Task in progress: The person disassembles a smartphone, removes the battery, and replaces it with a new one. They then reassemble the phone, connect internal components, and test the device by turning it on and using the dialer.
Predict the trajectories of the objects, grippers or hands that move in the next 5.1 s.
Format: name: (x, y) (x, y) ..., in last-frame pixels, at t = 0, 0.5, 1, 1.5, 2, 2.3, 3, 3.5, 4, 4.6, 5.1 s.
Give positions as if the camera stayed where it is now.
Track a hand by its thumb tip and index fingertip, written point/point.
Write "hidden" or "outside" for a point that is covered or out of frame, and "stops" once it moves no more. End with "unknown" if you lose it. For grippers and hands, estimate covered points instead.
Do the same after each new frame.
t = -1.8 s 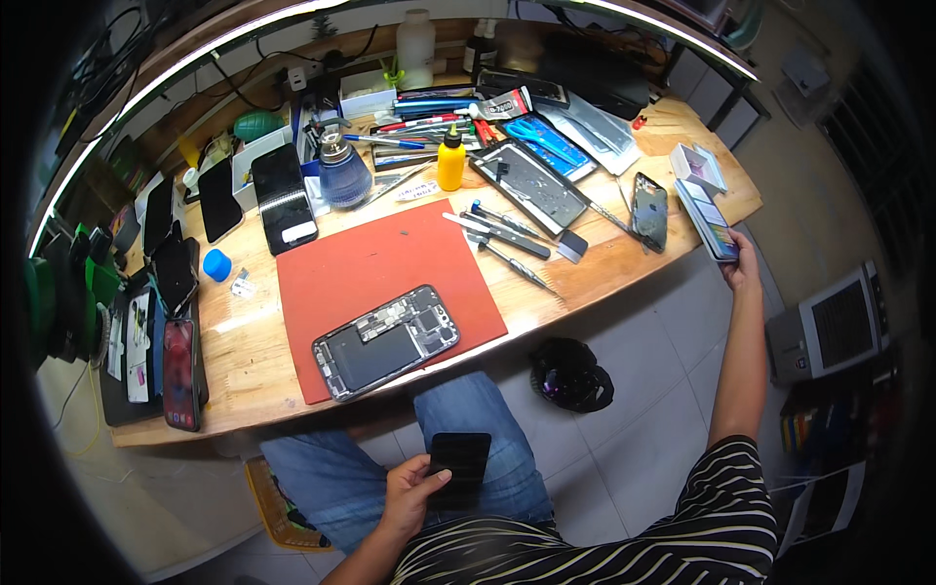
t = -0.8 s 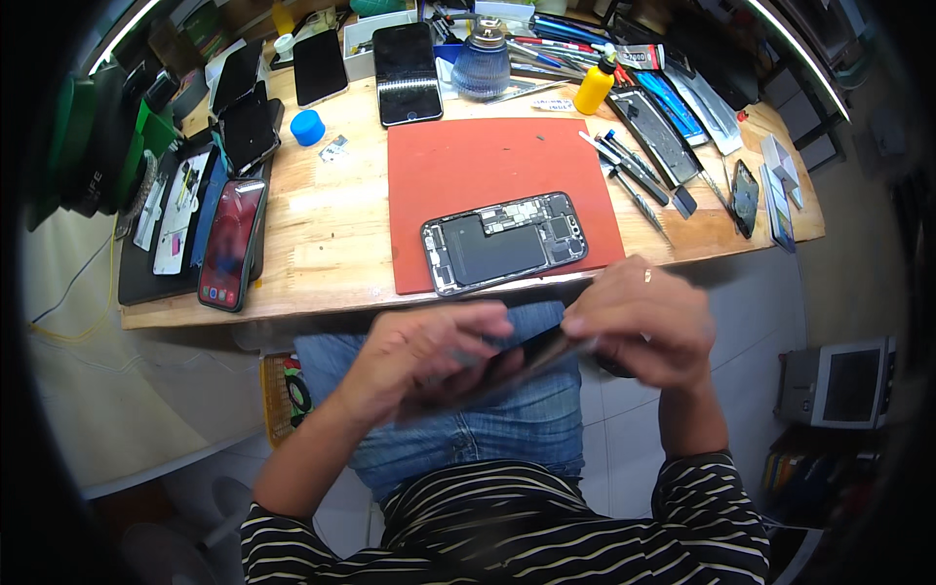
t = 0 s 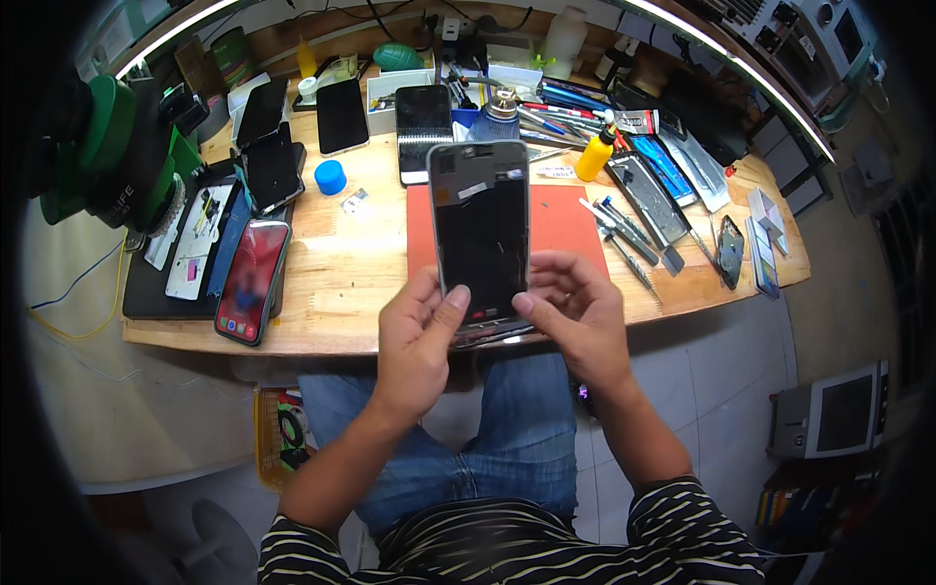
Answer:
black replacement phone screen: (480, 234) (488, 268) (484, 268) (490, 259) (501, 242) stops
left hand: (468, 291)/(480, 270) (454, 308)/(472, 295) (457, 272)/(471, 272) (476, 272)/(473, 245) (482, 249)/(475, 220) (478, 239)/(471, 211) (484, 241)/(471, 207) (483, 244)/(479, 218) (485, 246)/(476, 212) stops
right hand: (522, 294)/(529, 256) (514, 312)/(515, 262) (512, 301)/(510, 267) (512, 301)/(513, 272) (524, 292)/(522, 247) (525, 286)/(512, 239) (524, 285)/(512, 262) (548, 303)/(524, 282) (553, 301)/(531, 282) (563, 294)/(523, 281) (561, 297)/(526, 282)

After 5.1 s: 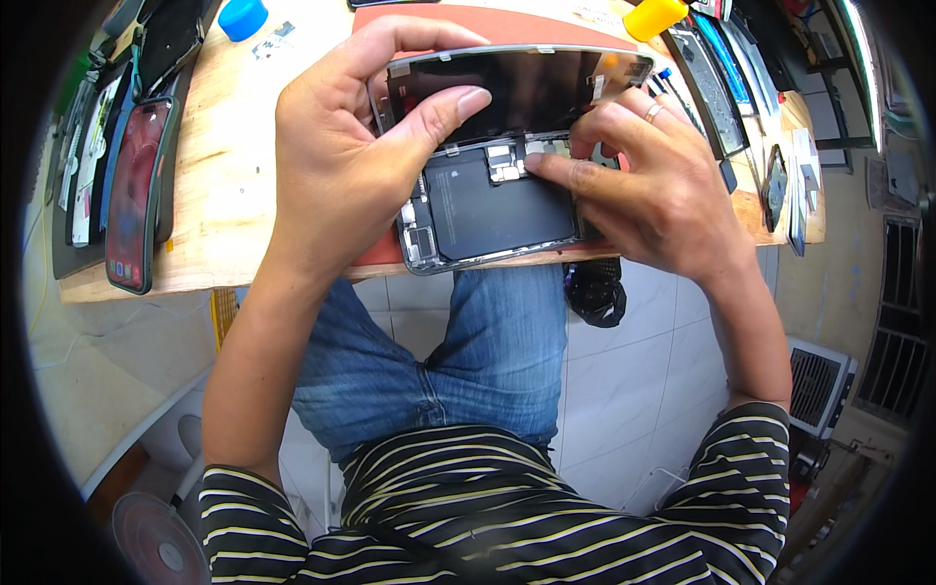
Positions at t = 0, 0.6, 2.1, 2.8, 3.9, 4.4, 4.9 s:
black replacement phone screen: (512, 92) (501, 296) (497, 372) (458, 145) (530, 105) stops
left hand: (479, 104)/(467, 42) (472, 355)/(440, 220) (494, 349)/(503, 322) (394, 193)/(381, 150) (470, 138)/(485, 89) (469, 137)/(479, 90) (476, 135)/(491, 89)
right hand: (590, 195)/(543, 166) (683, 235)/(679, 213) (522, 338)/(524, 347) (609, 287)/(613, 258) (544, 223)/(527, 176) (569, 206)/(536, 167) (577, 198)/(538, 163)

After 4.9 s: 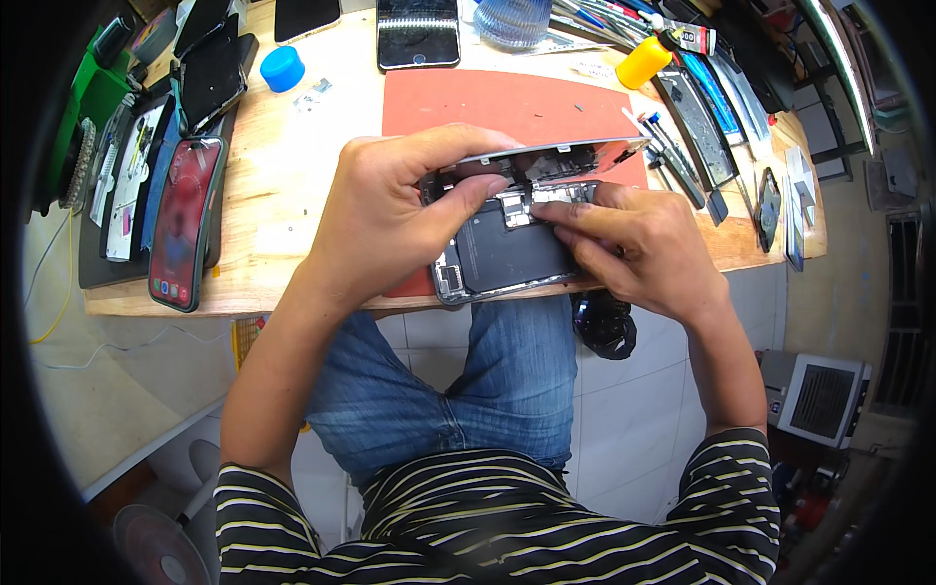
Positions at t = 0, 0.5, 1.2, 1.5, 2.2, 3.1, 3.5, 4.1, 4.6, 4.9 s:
black replacement phone screen: (535, 164) (537, 158) (542, 165) (541, 165) (540, 177) (543, 189) (546, 183) (478, 193) (474, 207) (511, 211)
left hand: (492, 188)/(504, 149) (495, 184)/(497, 142) (499, 189)/(510, 158) (497, 190)/(506, 152) (489, 196)/(502, 159) (498, 203)/(513, 166) (502, 204)/(517, 170) (477, 254)/(503, 175) (467, 288)/(520, 165) (526, 278)/(560, 150)
right hand: (579, 237)/(545, 209) (585, 234)/(555, 206) (582, 248)/(540, 212) (586, 246)/(542, 211) (586, 244)/(542, 217) (556, 257)/(539, 227) (556, 244)/(544, 220) (537, 245)/(542, 232) (607, 301)/(609, 287) (586, 322)/(584, 312)

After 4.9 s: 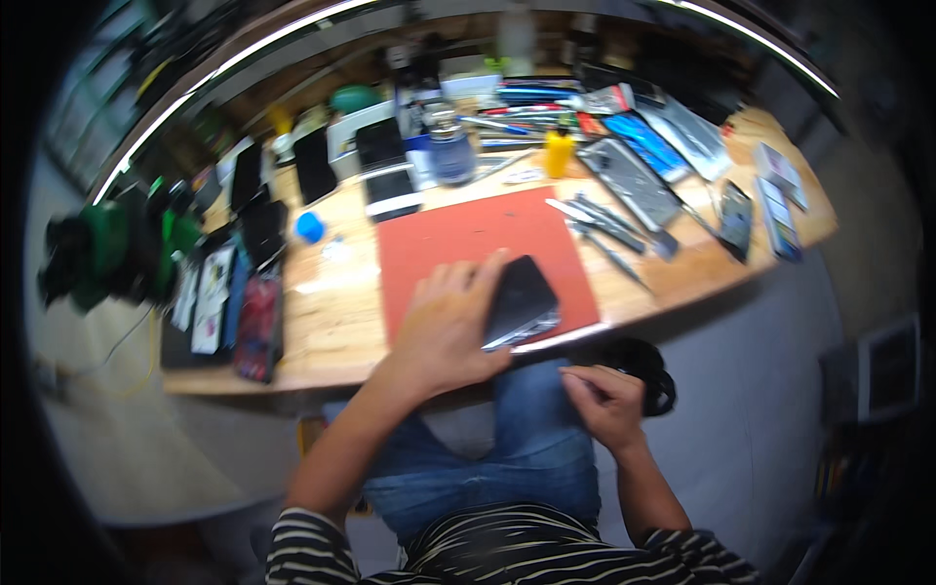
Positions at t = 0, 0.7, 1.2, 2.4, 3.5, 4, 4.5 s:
black replacement phone screen: (505, 304) (504, 307) (501, 308) (497, 312) (481, 314) stops
left hand: (499, 350)/(497, 251) (509, 344)/(503, 252) (499, 348)/(496, 251) (494, 352)/(494, 257) (278, 205)/(249, 202) (276, 220)/(250, 206) (326, 307)/(312, 275)
right hand: (568, 378)/(566, 370) (567, 374)/(564, 365) (638, 307)/(635, 298) (734, 234)/(760, 224) (534, 408)/(536, 403) (530, 410)/(531, 404) (673, 107)/(676, 103)

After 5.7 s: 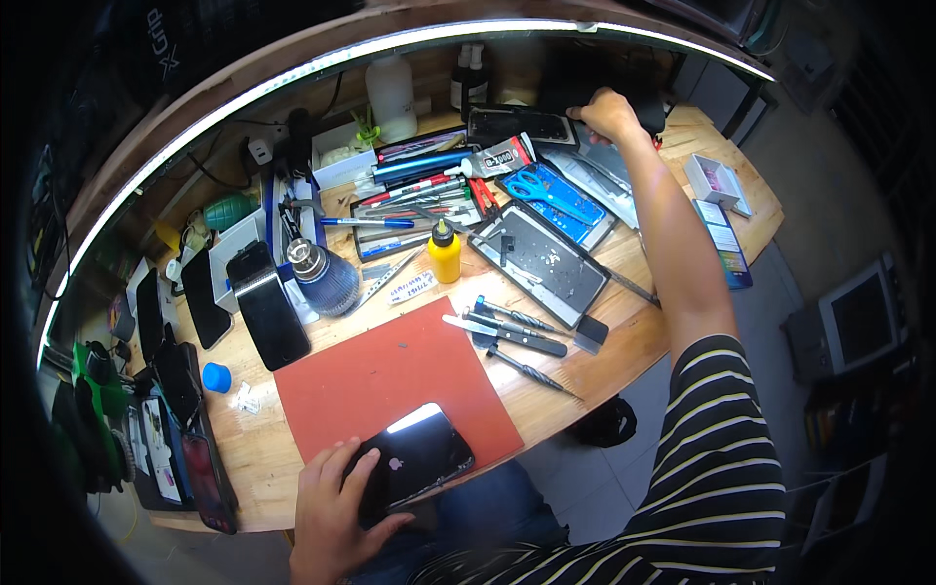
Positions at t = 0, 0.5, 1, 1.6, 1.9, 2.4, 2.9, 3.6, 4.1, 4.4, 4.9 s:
black replacement phone screen: (402, 462) (403, 459) (396, 458) (440, 474) stops
black tray holding an old phone screen: (522, 126) (562, 123) (600, 227) (561, 305) (558, 308) (564, 307) (568, 300) (571, 300) (568, 299) (568, 298) (577, 299)
left hand: (399, 513)/(372, 455) (395, 507)/(366, 435) (394, 503)/(362, 430) (535, 417)/(550, 355) (524, 391)/(532, 333) (529, 378)/(533, 322) (608, 381)/(596, 296) (591, 396)/(588, 299) (590, 396)/(590, 299) (590, 398)/(589, 298) (592, 391)/(586, 299)
right hand: (569, 113)/(584, 117) (610, 122)/(618, 134) (658, 225)/(665, 239) (605, 312)/(610, 294) (597, 307)/(602, 300) (606, 296)/(612, 293) (611, 295)/(619, 291) (609, 289)/(617, 287) (613, 285)/(622, 292) (615, 283)/(622, 283) (624, 272)/(627, 278)

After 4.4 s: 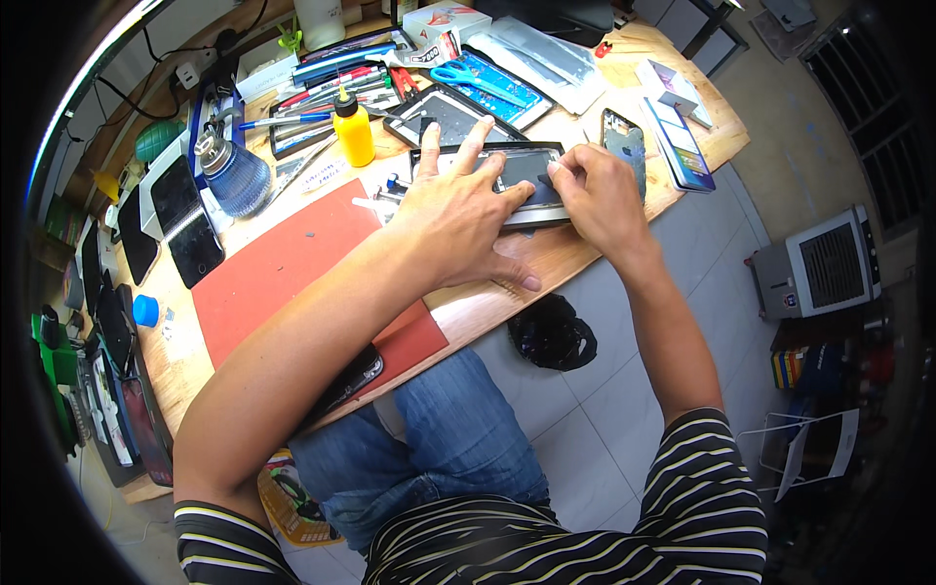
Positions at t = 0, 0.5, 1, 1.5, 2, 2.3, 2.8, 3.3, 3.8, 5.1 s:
black replacement phone screen: (348, 379) (348, 379) (348, 379) (348, 379) (348, 379) (348, 379) (348, 379) (312, 368) (296, 356) (265, 292)
small black sensor flex cable: hidden (568, 163) (531, 284) (425, 380) (407, 447) (413, 459) (438, 414) (437, 352) (441, 341) (308, 267)
left hand: (532, 295)/(525, 182) (533, 286)/(522, 184) (522, 252)/(514, 291) (399, 385)/(393, 379) (390, 453)/(389, 441) (402, 469)/(403, 458) (378, 448)/(345, 399) (319, 416)/(301, 332) (272, 401)/(292, 332) (291, 285)/(285, 288)
right hand: (553, 166)/(563, 169) (564, 155)/(569, 165) (545, 287)/(547, 276) (421, 406)/(420, 364) (415, 457)/(411, 443) (422, 464)/(415, 453) (436, 428)/(430, 414) (438, 376)/(435, 356) (438, 357)/(435, 336) (334, 313)/(328, 260)

